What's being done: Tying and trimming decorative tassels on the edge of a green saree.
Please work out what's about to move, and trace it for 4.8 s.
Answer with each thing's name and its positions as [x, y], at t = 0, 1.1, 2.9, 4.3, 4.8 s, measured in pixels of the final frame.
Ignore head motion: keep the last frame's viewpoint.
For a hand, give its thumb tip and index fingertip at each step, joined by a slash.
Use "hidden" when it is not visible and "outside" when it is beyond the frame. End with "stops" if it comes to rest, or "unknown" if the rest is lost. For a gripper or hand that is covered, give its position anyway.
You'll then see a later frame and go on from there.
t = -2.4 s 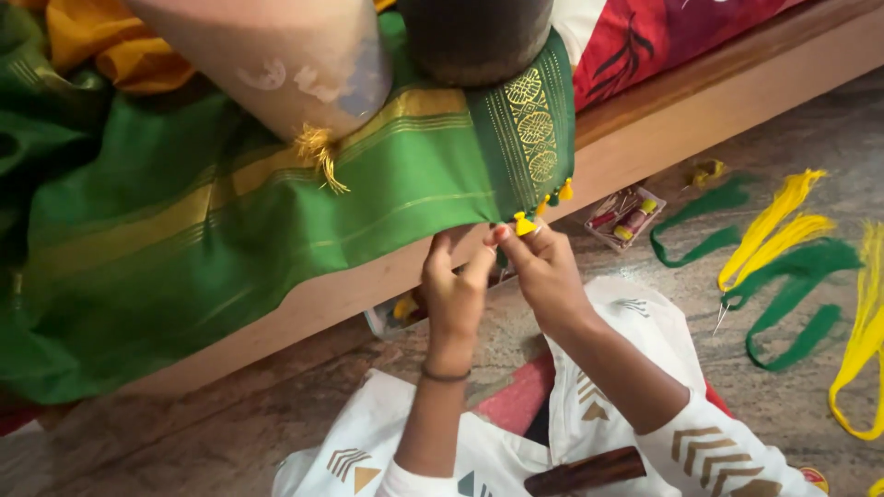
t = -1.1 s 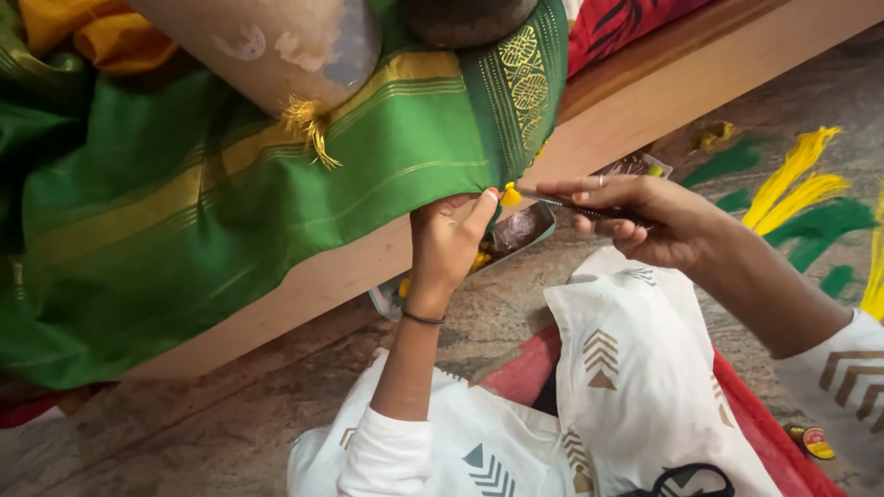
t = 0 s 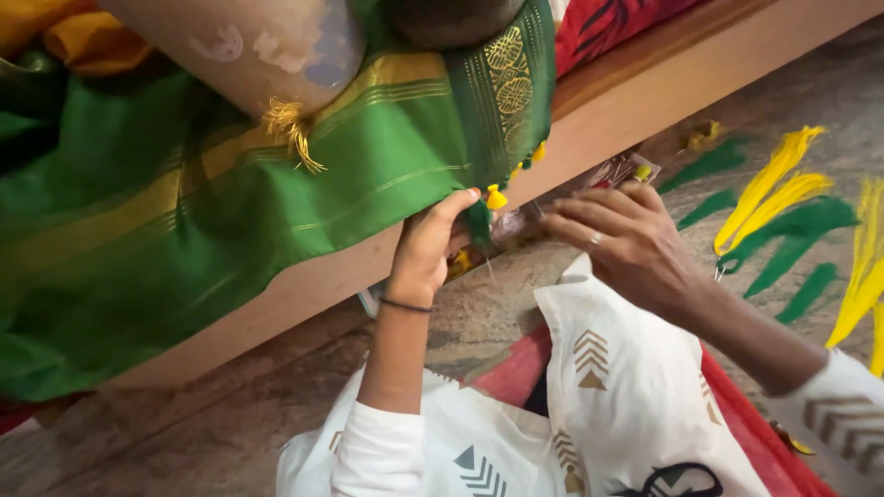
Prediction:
dark brown comb: [532, 221] [568, 410] stops
green saree with gold border: [262, 186] [234, 194] [256, 185] [241, 167] [228, 191]
left hand: [470, 189]/[475, 189] [471, 219]/[476, 210] [487, 197]/[485, 193] [464, 195]/[464, 192] [458, 197]/[457, 195]
right hand: [590, 234]/[551, 211] [467, 200]/[457, 209] unknown

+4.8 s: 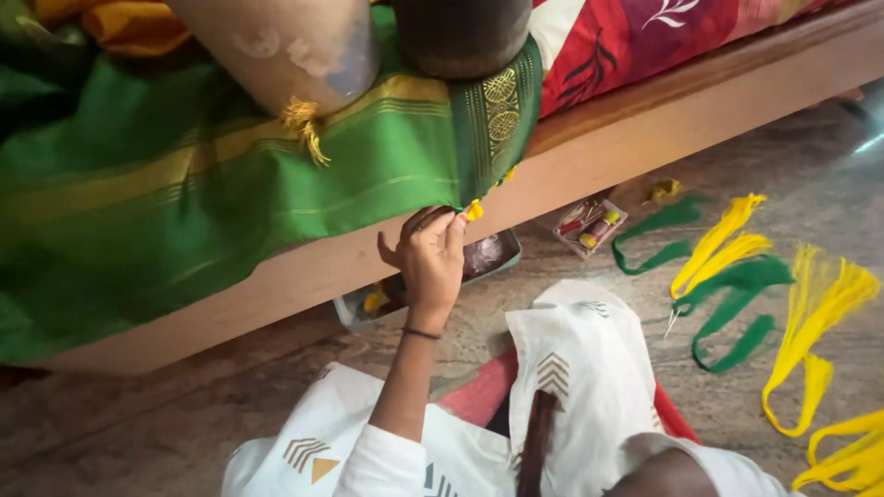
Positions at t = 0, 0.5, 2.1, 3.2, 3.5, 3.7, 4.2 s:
green saree with gold border: [256, 173] [246, 174] [265, 168] [249, 190] [256, 192] [254, 189] [259, 185]
thin gold thread: hidden hidden [689, 362] hidden hidden hidden [484, 229]

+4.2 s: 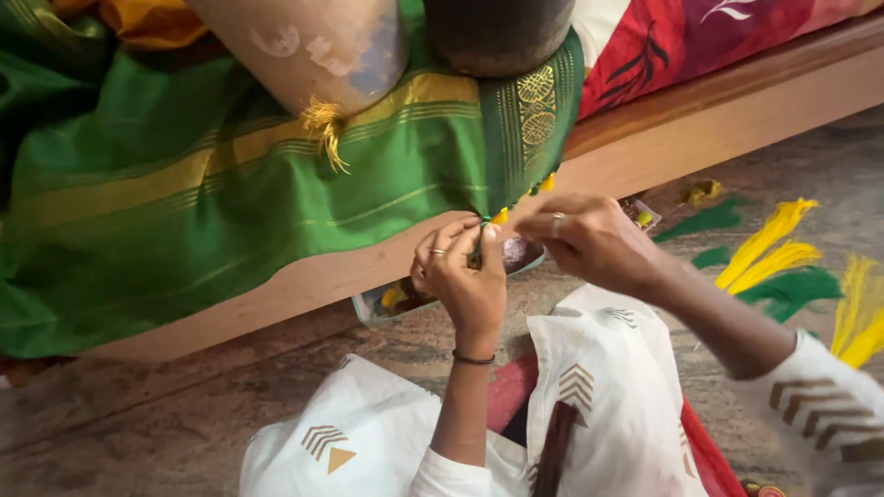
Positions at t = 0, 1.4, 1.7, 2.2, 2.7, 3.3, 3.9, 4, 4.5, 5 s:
green saree with gold border: [276, 179] [284, 165] [279, 165] [294, 159] [286, 200] [264, 187] [302, 152] stops
thin gold thread: [514, 232] hidden hidden hidden hidden hidden [460, 189] [476, 184] [465, 199] [496, 207]
left hand: [492, 231]/[490, 230] [486, 222]/[481, 217] [478, 225]/[480, 216] [497, 221]/[488, 215] [519, 194]/[524, 200] [506, 189]/[507, 195] [502, 191]/[502, 201] [498, 192]/[498, 199] [503, 200]/[499, 208] [510, 215]/[499, 218]
right hand: [542, 237]/[520, 225] [458, 198]/[453, 199] [497, 211]/[480, 207] [528, 221]/[512, 211] [556, 217]/[545, 186] [544, 161]/[555, 153] [524, 216]/[523, 205] [522, 187]/[526, 186] [519, 176]/[523, 181] [515, 195]/[511, 199]

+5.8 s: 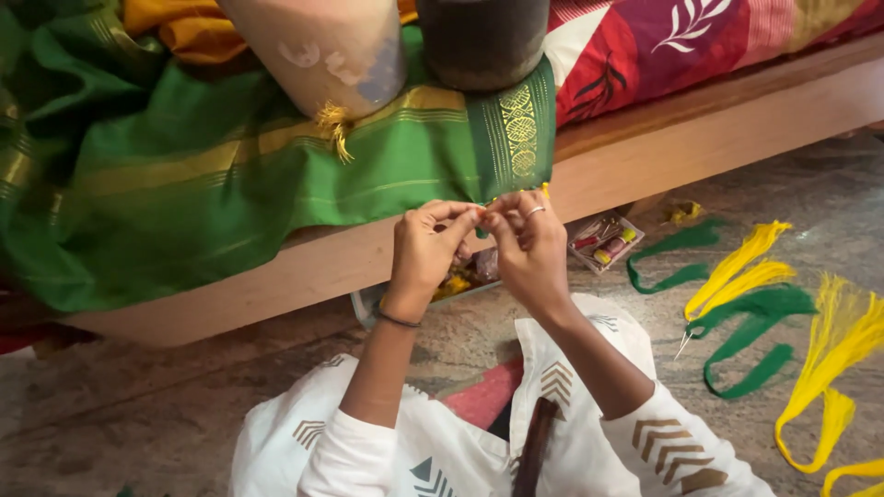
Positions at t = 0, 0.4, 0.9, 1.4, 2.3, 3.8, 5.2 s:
green saree with gold border: [283, 166] [283, 164] [280, 168] [283, 169] [287, 173] [298, 178] [319, 183]
small green thread bunch: [482, 229] [481, 232] [477, 234] [475, 236] [489, 238] [503, 225] [500, 224]
left hand: [475, 211]/[478, 210] [473, 217]/[467, 215] [466, 213]/[466, 214] [462, 208]/[457, 214] [487, 218]/[486, 215] [482, 201]/[505, 208] [499, 209]/[481, 220]
right hand: [491, 213]/[492, 212] [486, 216]/[483, 207] [492, 220]/[494, 223] [499, 214]/[496, 214] [503, 215]/[503, 216] [530, 197]/[529, 193] outside

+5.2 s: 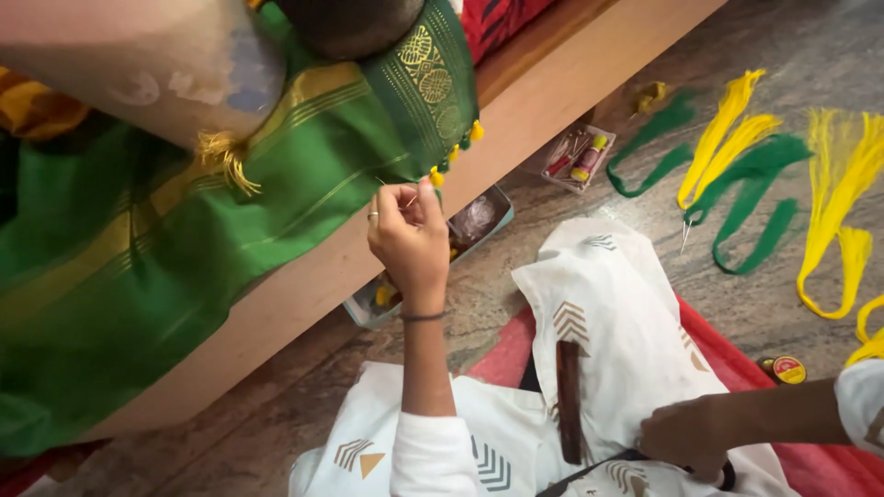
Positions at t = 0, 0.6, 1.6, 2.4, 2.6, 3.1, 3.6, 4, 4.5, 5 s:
black-handled scissors: [622, 461] [581, 267] [559, 268] [586, 242] [593, 232] [598, 215] [595, 189] [583, 181] [557, 176] [560, 178]
small green thread bunch: [437, 197] [423, 203] hidden [425, 196] [439, 200] [449, 207] [448, 232] stops
thin gold thread: [401, 197] [416, 201] [419, 212] hidden hidden hidden [461, 263] [457, 263] stops
left hand: [428, 182]/[414, 201] [408, 217]/[412, 215] [412, 221]/[416, 223] [408, 205]/[406, 215] [413, 196]/[411, 188] [434, 188]/[445, 183] [439, 206]/[457, 208] stops
right hand: [698, 473]/[676, 459] [617, 304]/[633, 310] [583, 302]/[606, 307] [612, 276]/[637, 283] [622, 270]/[641, 276] [632, 252]/[650, 258] [632, 234]/[654, 207] [622, 232]/[630, 190] [598, 223]/[614, 181] [602, 227]/[619, 183]

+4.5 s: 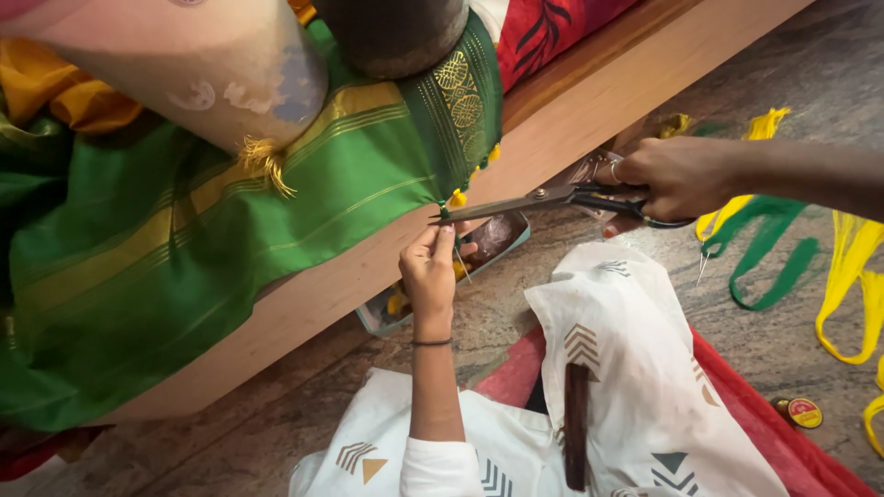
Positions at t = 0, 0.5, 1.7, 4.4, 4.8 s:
black-handled scissors: [566, 196] [568, 200] [644, 425] [586, 484] [586, 484]
green saree with gold border: [246, 232] [247, 232] [247, 233] [189, 222] [194, 224]
small green thread bunch: [456, 246] [457, 248] [449, 267] [528, 365] [528, 365]
thin gold thread: [464, 269] [463, 271] [467, 288] [573, 353] [573, 353]
left hand: [445, 224]/[463, 220] [448, 223]/[465, 221] [435, 251]/[448, 247] [408, 179]/[409, 181] [436, 187]/[441, 180]
right hand: [604, 243]/[621, 203] [609, 247]/[626, 205] [689, 452]/[664, 426] unknown

